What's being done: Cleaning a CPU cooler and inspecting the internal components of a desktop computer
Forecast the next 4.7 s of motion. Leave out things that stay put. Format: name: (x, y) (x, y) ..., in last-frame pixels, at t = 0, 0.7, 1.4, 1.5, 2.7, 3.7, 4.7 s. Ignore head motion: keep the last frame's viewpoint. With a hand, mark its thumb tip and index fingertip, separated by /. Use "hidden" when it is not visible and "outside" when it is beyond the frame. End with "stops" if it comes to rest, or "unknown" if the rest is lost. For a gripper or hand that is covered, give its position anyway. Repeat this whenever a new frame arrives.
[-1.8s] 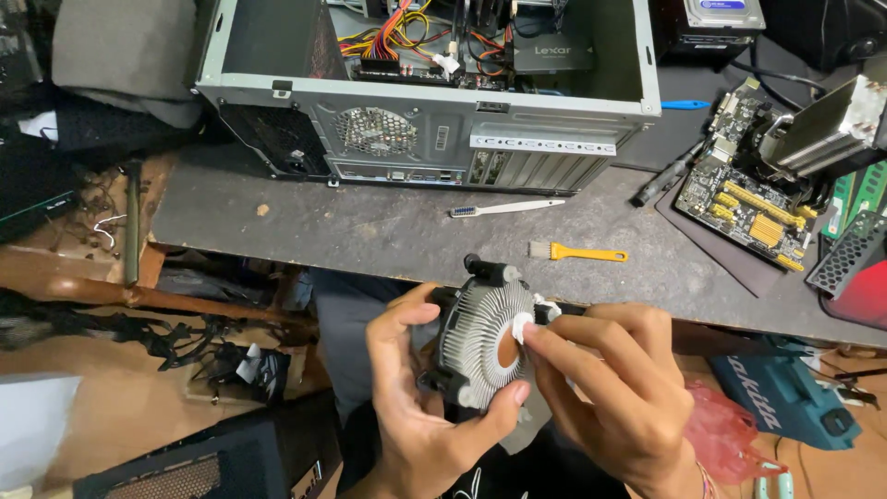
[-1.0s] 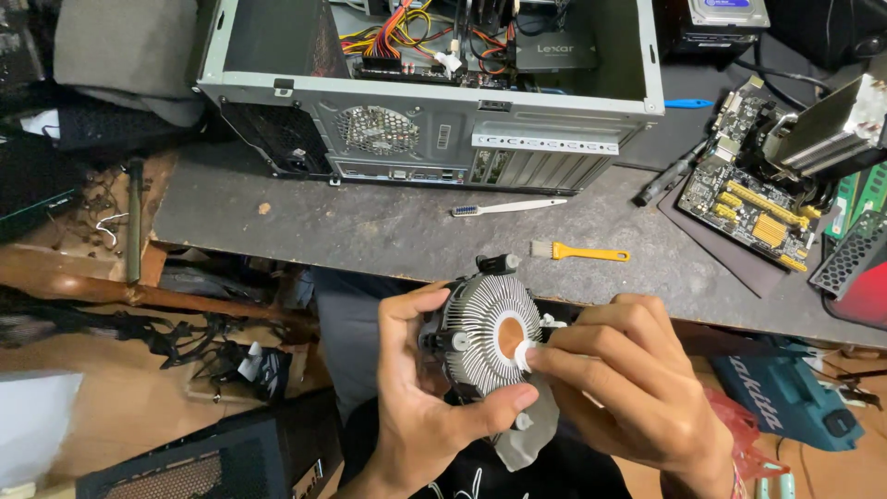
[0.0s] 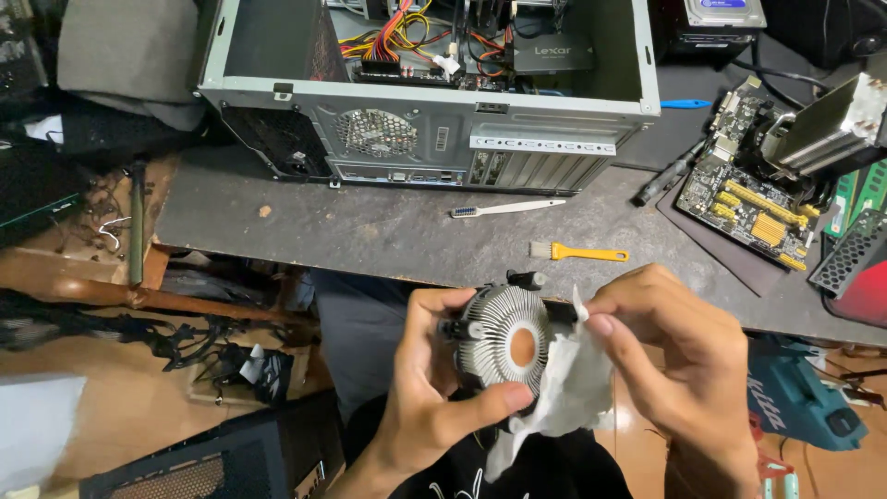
round CPU cooler with fan: (499, 344) (519, 284) (697, 237) (707, 231) (657, 218) (680, 220) (675, 242)
large white tissue wipe: (565, 385) (575, 308) (743, 267) (742, 257) (693, 294) (715, 258) (723, 290)
left hand: (520, 396)/(474, 304) (539, 332)/(486, 256) (741, 288)/(672, 214) (752, 280)/(684, 208) (654, 236)/(630, 190) (684, 240)/(668, 192) (682, 257)/(668, 215)
right hand: (595, 315)/(589, 320) (552, 345)/(566, 295) (751, 259)/(747, 241) (733, 281)/(770, 254) (747, 309)/(709, 305) (727, 227)/(720, 208) (711, 253)/(714, 246)

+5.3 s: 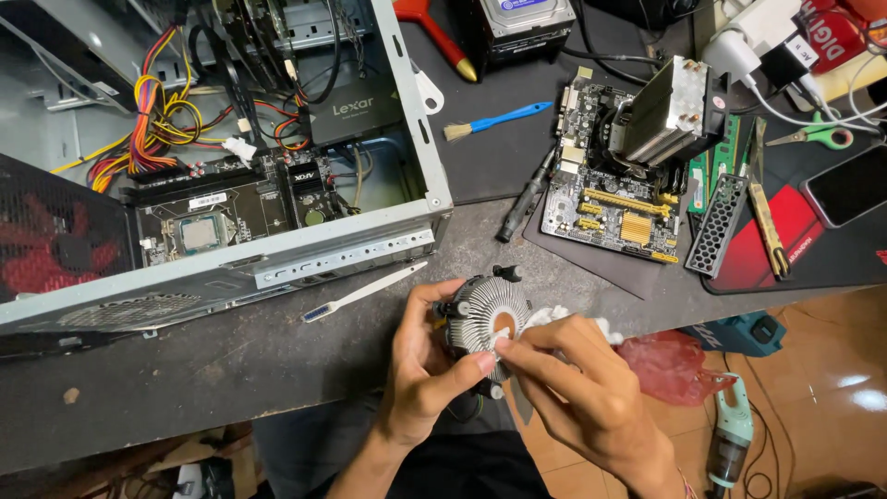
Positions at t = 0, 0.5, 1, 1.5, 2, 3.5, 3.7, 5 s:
round CPU cooler with fan: (485, 322) (482, 318) (495, 317) (497, 320) (500, 324) (470, 321) (497, 300) (395, 406)
large white tissue wipe: (543, 340) (551, 387) (524, 414) (535, 417) (523, 421) (511, 175) stops
left hand: (486, 361)/(463, 290) (494, 364)/(456, 287) (533, 377)/(479, 292) (537, 377)/(483, 304) (515, 375)/(491, 320) (453, 381)/(428, 290) (472, 338)/(462, 267) (406, 440)/(375, 461)
right hand: (518, 366)/(503, 344) (571, 334)/(569, 330) (557, 358)/(546, 336) (561, 363)/(547, 360) (544, 372)/(534, 366) (563, 162)/(557, 145) (514, 190)/(514, 158) (475, 433)/(423, 351)

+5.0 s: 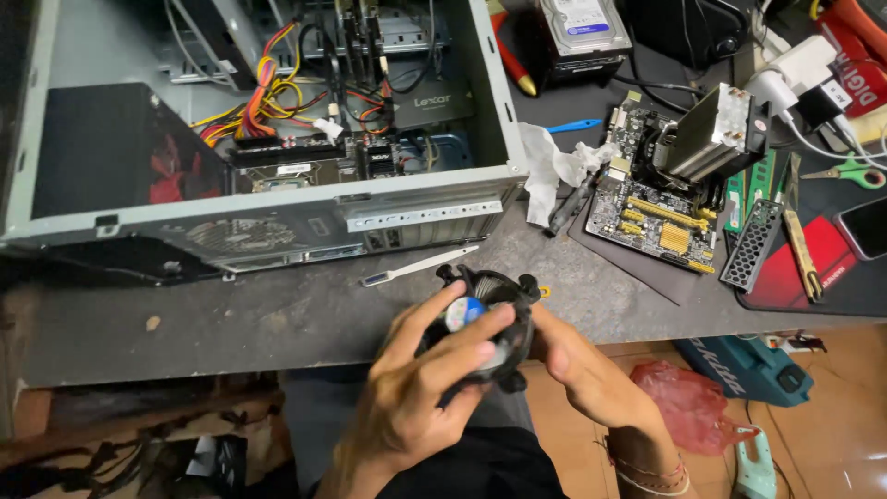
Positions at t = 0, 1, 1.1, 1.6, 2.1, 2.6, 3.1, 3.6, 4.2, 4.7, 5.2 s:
round CPU cooler with fan: (481, 328) (448, 320) (449, 322) (457, 326) (461, 329) (458, 329) (460, 327) (391, 366) (153, 376) (58, 336) (68, 341)
left hand: (488, 359)/(480, 350) (397, 334)/(389, 312) (396, 335)/(386, 315) (364, 309)/(391, 312) (386, 319)/(384, 279) (401, 304)/(404, 290) (389, 313)/(387, 295) (357, 453)/(314, 319) (72, 435)/outside (5, 365)/outside outside/(11, 263)
right hand: (555, 353)/(495, 302) (476, 340)/(443, 318) (477, 343)/(446, 316) (485, 347)/(458, 306) (491, 359)/(463, 316) (488, 361)/(454, 318) (488, 361)/(448, 317) (402, 380)/(372, 342) (122, 357)/(144, 354) (30, 372)/(39, 296) (120, 283)/(185, 292)

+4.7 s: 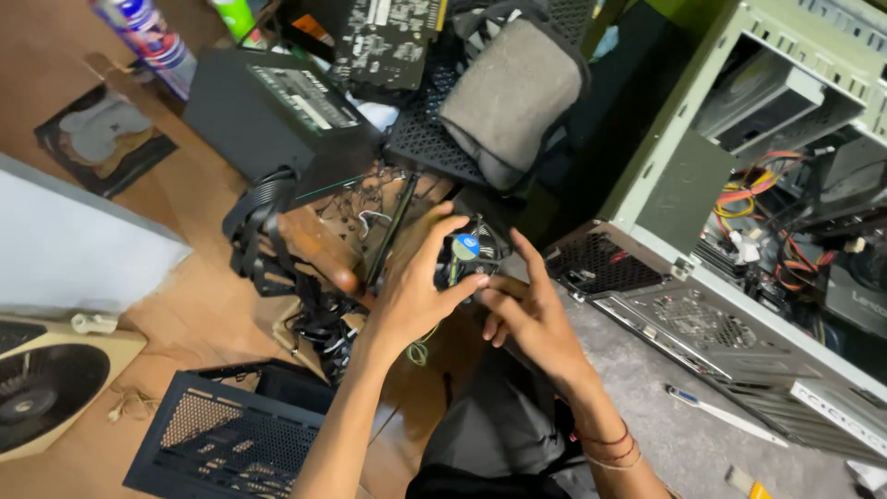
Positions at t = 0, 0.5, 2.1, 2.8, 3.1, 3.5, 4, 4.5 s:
small white paper scrap: (744, 248) (744, 248) (728, 262) outside hidden hidden hidden outside
left hand: (483, 280)/(466, 219) (754, 361)/(736, 320) outside outside outside outside outside (766, 459)/(808, 468)
right hand: (488, 296)/(508, 236) outside/(878, 467) (780, 277)/(787, 265) outside outside outside outside outside/(806, 468)

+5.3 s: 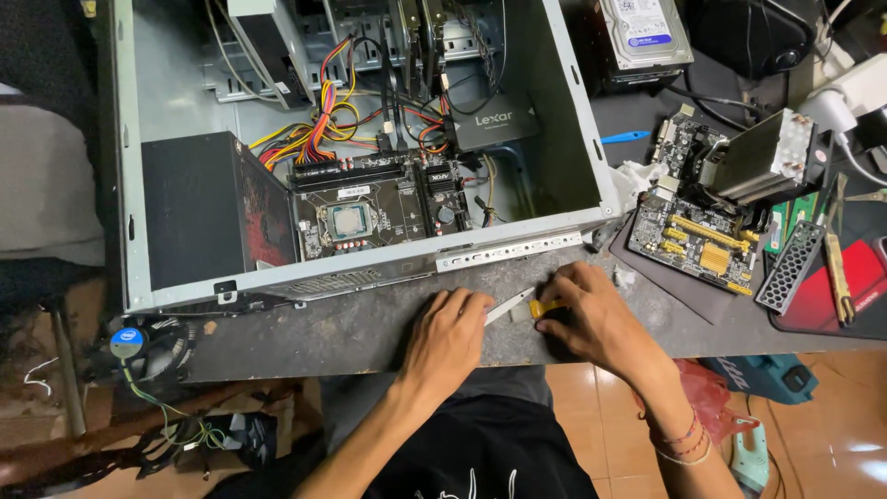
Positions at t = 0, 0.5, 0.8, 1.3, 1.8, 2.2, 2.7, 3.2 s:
small yellow brush: (543, 306) (548, 314) (546, 312) (671, 207) (358, 93) (398, 147) (368, 165) (339, 200)
white toothbrush: (504, 306) hidden hidden hidden (436, 277) hidden hidden hidden
left hand: (483, 318)/(492, 307) (544, 334)/(539, 317) (555, 326)/(556, 318) (553, 309)/(529, 276) (294, 50)/(281, 38) (282, 77)/(259, 58) (239, 124)/(256, 137) (234, 116)/(244, 142)
right hand: (540, 330)/(546, 301) (569, 330)/(575, 315) (589, 327)/(594, 318) (713, 187)/(682, 176) (280, 23)/(329, 47) (313, 86)/(345, 99) (292, 89)/(296, 102) (278, 141)/(279, 150)

